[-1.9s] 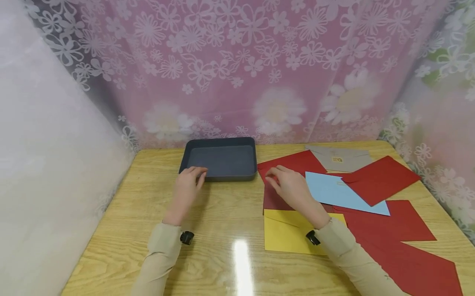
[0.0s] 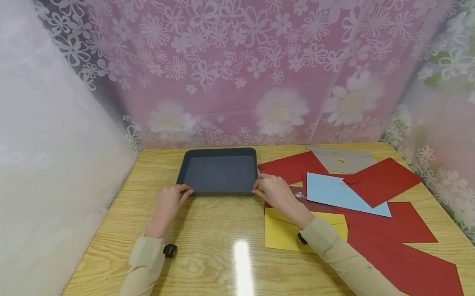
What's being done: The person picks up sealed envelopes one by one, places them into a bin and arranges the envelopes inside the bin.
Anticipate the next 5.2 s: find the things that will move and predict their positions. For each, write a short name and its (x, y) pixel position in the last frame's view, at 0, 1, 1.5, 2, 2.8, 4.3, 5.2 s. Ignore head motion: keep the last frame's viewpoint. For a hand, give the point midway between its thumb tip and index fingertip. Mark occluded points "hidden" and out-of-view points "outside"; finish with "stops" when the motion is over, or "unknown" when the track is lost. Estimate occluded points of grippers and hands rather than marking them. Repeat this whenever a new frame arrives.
dark gray tray: (218, 171) (219, 184) (221, 187) (223, 190) stops
yellow envelope: (304, 230) (304, 230) (304, 230) (304, 230) (304, 230) (306, 232) (310, 218)
left hand: (198, 191) (197, 208) (199, 212) (200, 215) (205, 212) stops
right hand: (259, 192) (263, 209) (266, 213) (269, 216) (269, 217) (309, 220) (313, 205)

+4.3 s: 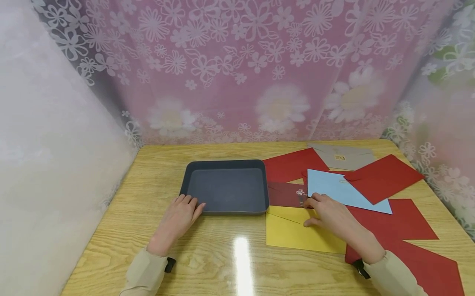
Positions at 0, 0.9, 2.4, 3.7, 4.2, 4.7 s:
yellow envelope: (307, 229) (310, 215) (229, 169) (229, 198) stops
right hand: (309, 218) (314, 202) (238, 156) (239, 185) (272, 168) (339, 181)

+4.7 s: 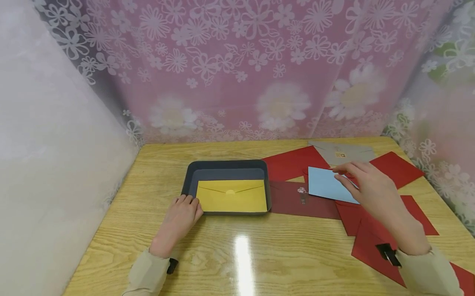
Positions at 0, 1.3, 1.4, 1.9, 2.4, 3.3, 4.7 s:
red envelope: (407, 263) (406, 260) (406, 260) (400, 243) (383, 217) (302, 187) (231, 192)

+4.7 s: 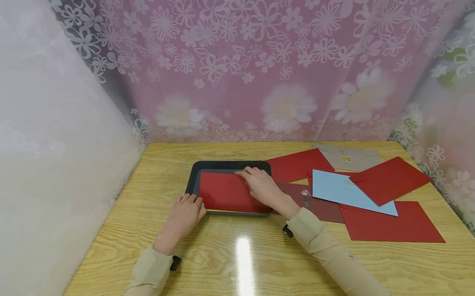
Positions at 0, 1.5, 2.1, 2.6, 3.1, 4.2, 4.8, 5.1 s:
red envelope: (390, 180) (391, 179) (386, 183) (371, 187) (366, 192) (362, 205) (356, 207) (352, 200)
right hand: (246, 177) (348, 180) (358, 198) (341, 202) (348, 187) (358, 194) (351, 192) (350, 183)

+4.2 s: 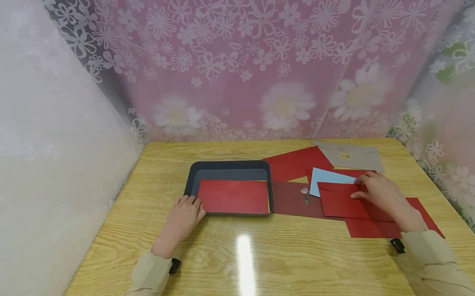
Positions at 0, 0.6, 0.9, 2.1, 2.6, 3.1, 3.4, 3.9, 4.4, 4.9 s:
red envelope: (361, 202) (355, 204) (351, 198) (277, 170) (235, 179) (233, 192) (234, 196) stops
light blue envelope: (331, 178) (331, 178) (331, 178) (331, 178) (331, 178) (331, 178) (331, 178) (331, 178) (331, 178) (350, 197)
right hand: (358, 191) (351, 189) (349, 181) (277, 149) (246, 160) (243, 176) (247, 181) (270, 168) (318, 166) (349, 180)

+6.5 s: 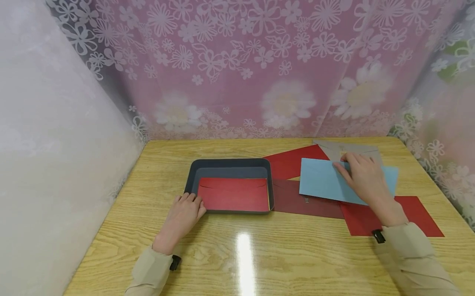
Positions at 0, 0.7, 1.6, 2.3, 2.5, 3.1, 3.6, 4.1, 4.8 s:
light blue envelope: (347, 182) (300, 167) (235, 183) (232, 193) stops
right hand: (343, 165) (303, 149) (247, 168) (248, 178) (249, 180) (276, 170) (328, 169) (370, 188) (378, 204)

